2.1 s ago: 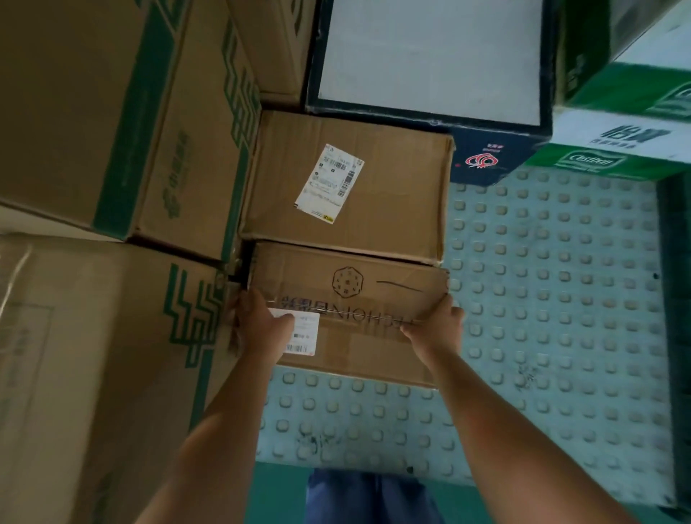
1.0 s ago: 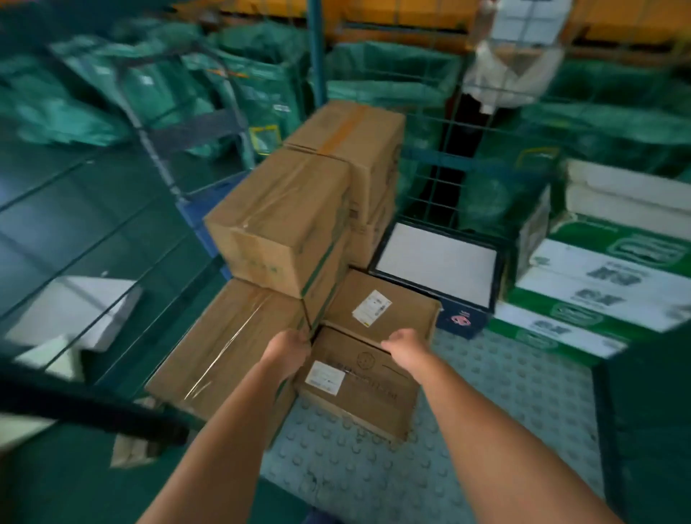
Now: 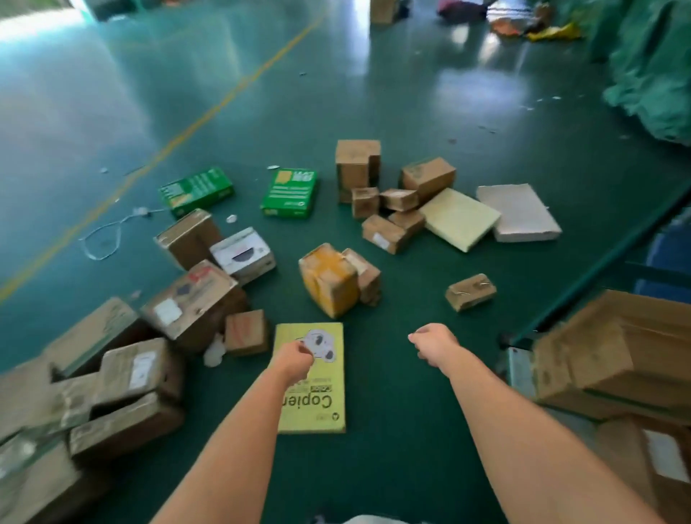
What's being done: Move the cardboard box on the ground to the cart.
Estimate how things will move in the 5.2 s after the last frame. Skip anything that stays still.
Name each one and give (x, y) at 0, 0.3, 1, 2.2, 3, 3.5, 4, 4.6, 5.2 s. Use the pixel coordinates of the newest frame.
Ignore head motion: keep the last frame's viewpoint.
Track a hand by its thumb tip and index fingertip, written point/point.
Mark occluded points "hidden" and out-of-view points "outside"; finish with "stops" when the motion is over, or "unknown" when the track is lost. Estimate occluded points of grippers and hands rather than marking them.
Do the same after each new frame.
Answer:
yellow Copier paper box with koalas: (310, 377) (310, 377) (310, 377) (304, 361) (330, 314) (466, 381) outside outside outside
left hand: (298, 361)/(307, 363) (235, 353)/(243, 350) (263, 360)/(260, 360) (270, 346)/(257, 354) (294, 274)/(285, 277) (421, 311)/(404, 303) (650, 438)/(600, 417) outside outside
right hand: (402, 338)/(404, 336) (330, 333)/(336, 332) (322, 347)/(331, 348) (327, 349)/(347, 360) (365, 329)/(364, 341) (527, 451)/(527, 473) outside outside outside

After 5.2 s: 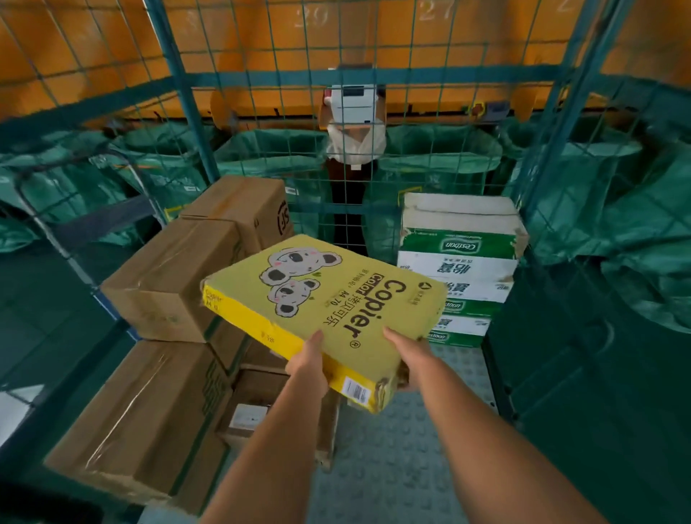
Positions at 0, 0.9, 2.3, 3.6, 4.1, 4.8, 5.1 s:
yellow Copier paper box with koalas: (326, 313) (323, 318) (340, 294) (341, 283) stops
left hand: (324, 324)/(314, 349) (294, 303)/(296, 317) (322, 289)/(319, 301) (267, 292)/(270, 294) (186, 418)/(193, 408) unknown
right hand: (376, 325)/(393, 340) (377, 306)/(384, 327) (373, 293)/(388, 311) (348, 297)/(349, 297) (285, 371)/(283, 375) outside unknown

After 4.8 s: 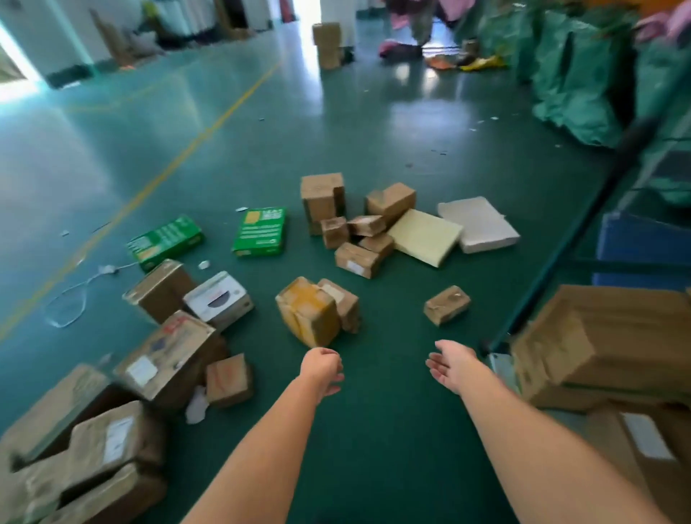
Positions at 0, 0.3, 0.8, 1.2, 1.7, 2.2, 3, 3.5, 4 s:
cardboard box with crossed yellow tape: (308, 312) (308, 312) (308, 312) (308, 312) (309, 316) (311, 335) (298, 275) (350, 272) (441, 345)
left hand: (329, 361)/(335, 358) (227, 359)/(234, 356) (233, 292)/(236, 292) (255, 269)/(258, 271) (279, 290)/(273, 301) (291, 295)/(285, 304) (260, 222)/(258, 243) (315, 209)/(315, 233) (430, 272)/(424, 284)
right hand: (427, 342)/(425, 347) (316, 324)/(316, 328) (292, 269)/(295, 275) (301, 252)/(307, 259) (302, 272)/(310, 274) (306, 285)/(313, 288) (296, 216)/(300, 225) (351, 222)/(352, 231) (478, 315)/(466, 324)

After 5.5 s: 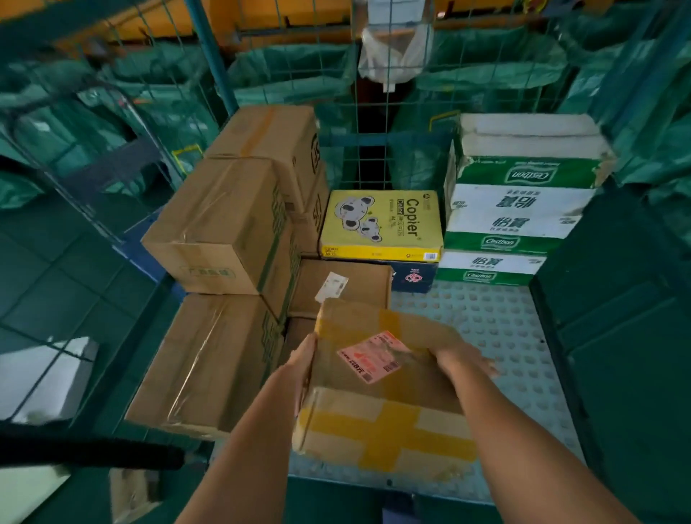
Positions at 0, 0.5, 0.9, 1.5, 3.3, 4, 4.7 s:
cardboard box with crossed yellow tape: (383, 389) (365, 432) (338, 347) (332, 259) (319, 306) hidden hidden
left hand: (321, 325)/(336, 363) (308, 414)/(312, 425) (293, 336)/(279, 347) (305, 268)/(294, 251) outside outside unknown
right hand: (433, 336)/(458, 357) (402, 395)/(431, 390) (381, 325)/(403, 318) (369, 272)/(377, 259) (210, 421)/(218, 418) outside outside

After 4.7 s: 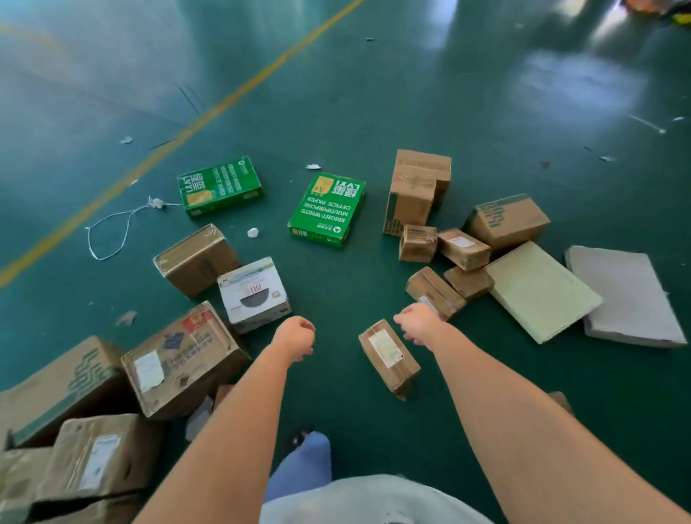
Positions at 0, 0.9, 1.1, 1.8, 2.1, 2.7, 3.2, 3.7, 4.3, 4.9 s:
green A4 office paper box: (327, 208) (327, 208) (327, 208) (332, 210) (335, 216) (325, 184) (354, 152) (448, 209) (468, 382) outside
left hand: (301, 333)/(311, 329) (280, 168)/(287, 169) (282, 159)/(287, 163) (304, 209)/(295, 209) (306, 215)/(292, 214) (299, 156)/(285, 158) (322, 106)/(309, 113) (425, 147)/(408, 150) (493, 301)/(482, 288) outside
right hand: (394, 316)/(397, 320) (337, 169)/(341, 177) (333, 160)/(339, 167) (337, 213)/(349, 219) (340, 221)/(354, 229) (341, 167)/(355, 179) (373, 130)/(392, 145) (458, 199)/(467, 220) (441, 390)/(425, 445) outside

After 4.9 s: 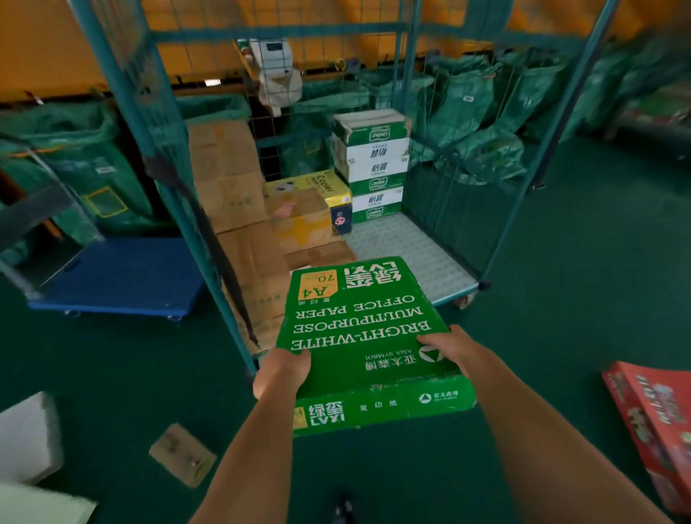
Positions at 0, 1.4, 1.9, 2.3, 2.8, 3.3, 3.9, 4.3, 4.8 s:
green A4 office paper box: (367, 338) (332, 156) (317, 143) (318, 150) (327, 153) (326, 148) (315, 144) (308, 147) (306, 153)
left hand: (303, 349)/(295, 364) (299, 163)/(288, 172) (302, 148)/(276, 168) (300, 150)/(288, 164) (283, 145)/(276, 170) (281, 143)/(268, 163) (276, 144)/(270, 160) (272, 151)/(267, 162) (273, 164)/(263, 175)
right hand: (416, 334)/(440, 331) (360, 148)/(368, 165) (341, 146)/(341, 164) (336, 142)/(338, 164) (342, 152)/(347, 178) (335, 154)/(339, 178) (321, 148)/(320, 162) (315, 156)/(314, 167) (311, 160)/(313, 171)

